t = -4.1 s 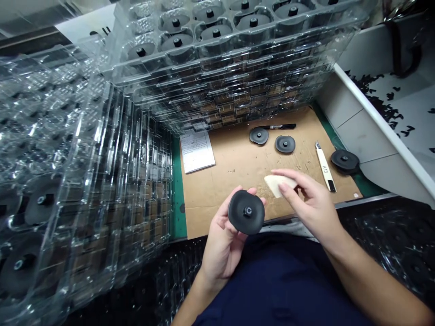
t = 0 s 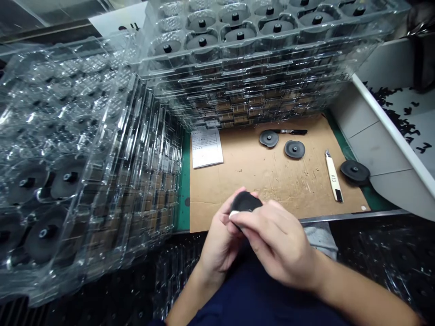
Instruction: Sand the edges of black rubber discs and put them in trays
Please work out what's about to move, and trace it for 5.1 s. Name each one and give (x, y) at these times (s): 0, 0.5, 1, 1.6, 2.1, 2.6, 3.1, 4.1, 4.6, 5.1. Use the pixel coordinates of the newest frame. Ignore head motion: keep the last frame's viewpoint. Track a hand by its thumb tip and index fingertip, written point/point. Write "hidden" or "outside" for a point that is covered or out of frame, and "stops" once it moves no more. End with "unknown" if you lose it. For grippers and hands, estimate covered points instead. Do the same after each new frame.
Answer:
black rubber disc: (245, 206) (248, 207) (249, 207) (263, 206) (302, 210) (289, 214) (269, 208) (262, 205) stops
cream wedge-shaped sanding sponge: (234, 215) (265, 212) (270, 198) (276, 193) stops
cream utility knife: (333, 176) (333, 176) (333, 176) (333, 176) (333, 176) (323, 182) (317, 181) (300, 213) (298, 214) (306, 184)
left hand: (242, 218)/(241, 191) (244, 222)/(242, 187) (231, 215)/(245, 187) (237, 194)/(272, 185) (316, 237)/(283, 177) (300, 233)/(272, 185) (284, 222)/(245, 184) (277, 216)/(245, 189) stops
right hand: (255, 231)/(236, 218) (278, 217)/(265, 209) (267, 199)/(260, 193) (278, 197)/(269, 189) (315, 187)/(308, 175) (318, 192)/(317, 177) (322, 188)/(318, 178) (312, 226)/(301, 207) (311, 232)/(297, 212) (310, 186)/(303, 178)

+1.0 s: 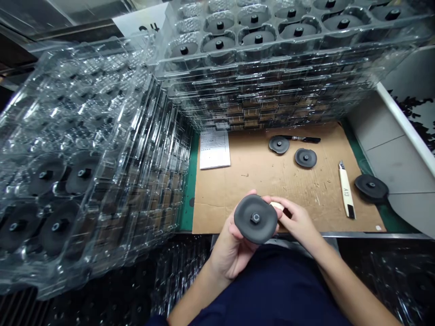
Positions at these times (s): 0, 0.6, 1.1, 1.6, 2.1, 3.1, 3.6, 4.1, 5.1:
black rubber disc: (256, 218) (270, 219) (313, 228) (298, 230) (277, 221) (269, 217) (268, 217) (267, 217) outside
cream wedge-shaped sanding sponge: (277, 207) (283, 203) (286, 201) stops
cream utility knife: (347, 190) (347, 190) (347, 190) (335, 195) (328, 193) (310, 230) (308, 230) (316, 195) (329, 197)
left hand: (238, 227)/(253, 196) (245, 204)/(282, 197) (326, 258)/(296, 193) (309, 251)/(283, 200) (291, 237)/(255, 196) (284, 229)/(255, 203) (283, 228)/(257, 205) (281, 227)/(255, 202) unknown
right hand: (273, 208)/(267, 201) (285, 208)/(276, 198) (326, 200)/(318, 186) (329, 205)/(329, 190) (333, 202)/(329, 190) (323, 246)/(312, 225) (321, 252)/(308, 230) (321, 199)/(314, 189) outside

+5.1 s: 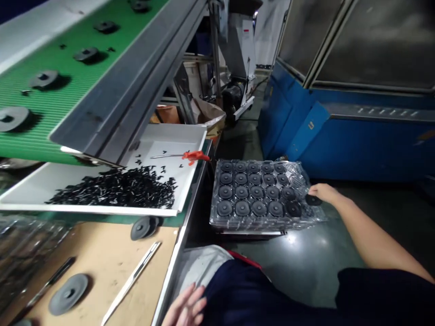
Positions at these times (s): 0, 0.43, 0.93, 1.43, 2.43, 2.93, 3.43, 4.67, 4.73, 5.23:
black rubber disc: (313, 199) (310, 213) hidden hidden hidden hidden hidden hidden hidden hidden
black rubber disc: (12, 119) (12, 119) (21, 195) (33, 302) outside outside outside outside outside outside
right hand: (304, 192)/(305, 189) (285, 186)/(283, 186) outside outside outside outside outside outside outside unknown

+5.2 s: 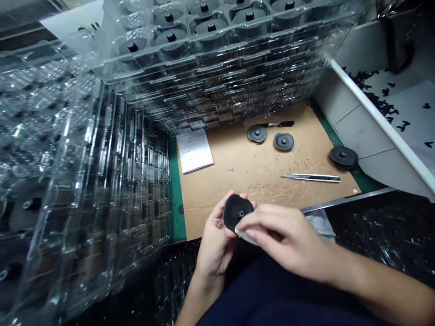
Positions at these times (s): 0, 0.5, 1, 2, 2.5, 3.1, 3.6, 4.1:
black rubber disc: (239, 213) (265, 234) (262, 238) (235, 216) (226, 230) (246, 236) (251, 210) (243, 204)
cream wedge-shaped sanding sponge: (245, 235) (272, 222) (252, 199) (214, 232) (238, 229) (258, 188) (263, 194) (233, 219)
left hand: (244, 226)/(236, 193) (263, 251)/(255, 204) (259, 247)/(260, 206) (227, 229)/(230, 199) (219, 261)/(223, 204) (226, 244)/(249, 206) (250, 220)/(244, 191) (245, 209)/(236, 186)
right hand: (245, 222)/(230, 222) (280, 237)/(262, 230) (265, 204)/(249, 200) (238, 227)/(221, 216) (248, 237)/(231, 231) (264, 189)/(251, 183) (271, 202)/(258, 184) (257, 231)/(237, 229)

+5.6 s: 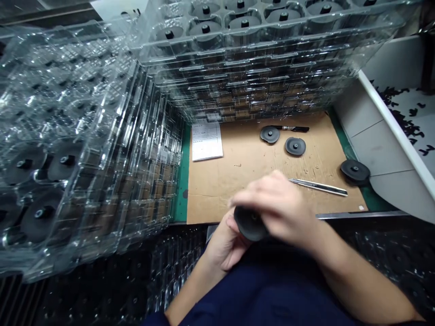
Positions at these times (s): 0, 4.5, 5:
left hand: (243, 214)/(257, 205) (217, 240)/(245, 226) unknown

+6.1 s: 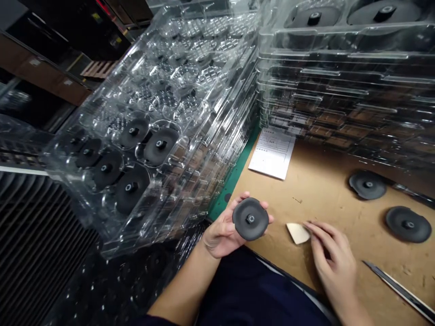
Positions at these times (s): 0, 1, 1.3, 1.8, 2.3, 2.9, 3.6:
black rubber disc: (250, 219) (270, 201) (269, 202) (271, 202) (270, 202) (268, 202) (282, 239)
cream wedge-shaped sanding sponge: (298, 233) (283, 203) (277, 207) (286, 201) (277, 213) (269, 201) (282, 261)
left hand: (236, 227)/(247, 195) (269, 207)/(263, 192) (268, 207)/(263, 191) (269, 207)/(264, 191) (268, 206)/(264, 190) (268, 206)/(264, 189) (288, 252)/(287, 222)
right hand: (310, 239)/(304, 225) (283, 208)/(276, 204) (283, 209)/(276, 204) (286, 202)/(279, 199) (285, 204)/(276, 201) (283, 204)/(273, 200) (292, 257)/(279, 250)

